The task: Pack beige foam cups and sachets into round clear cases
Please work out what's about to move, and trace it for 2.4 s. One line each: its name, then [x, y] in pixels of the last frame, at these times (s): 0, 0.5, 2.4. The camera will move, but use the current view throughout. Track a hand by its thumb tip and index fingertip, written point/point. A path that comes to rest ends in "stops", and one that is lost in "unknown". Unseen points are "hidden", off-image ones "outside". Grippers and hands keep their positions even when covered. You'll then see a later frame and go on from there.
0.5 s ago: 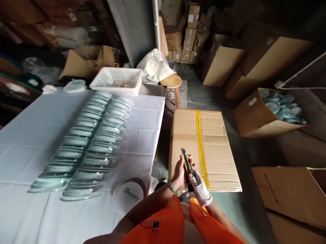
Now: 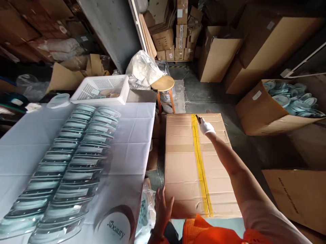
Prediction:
black and yellow utility knife: [190, 142] [195, 117] [203, 232]
left hand: [171, 196]/[167, 185] [170, 202]/[164, 188] [204, 203]/[204, 194]

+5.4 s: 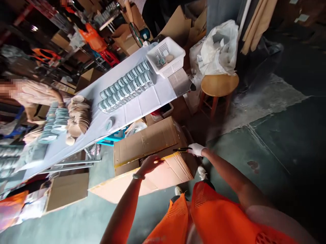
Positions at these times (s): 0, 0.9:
black and yellow utility knife: [182, 150] [189, 144]
left hand: [162, 160]/[161, 160] [162, 148]/[164, 141]
right hand: [187, 151]/[190, 154] [192, 146]/[187, 142]

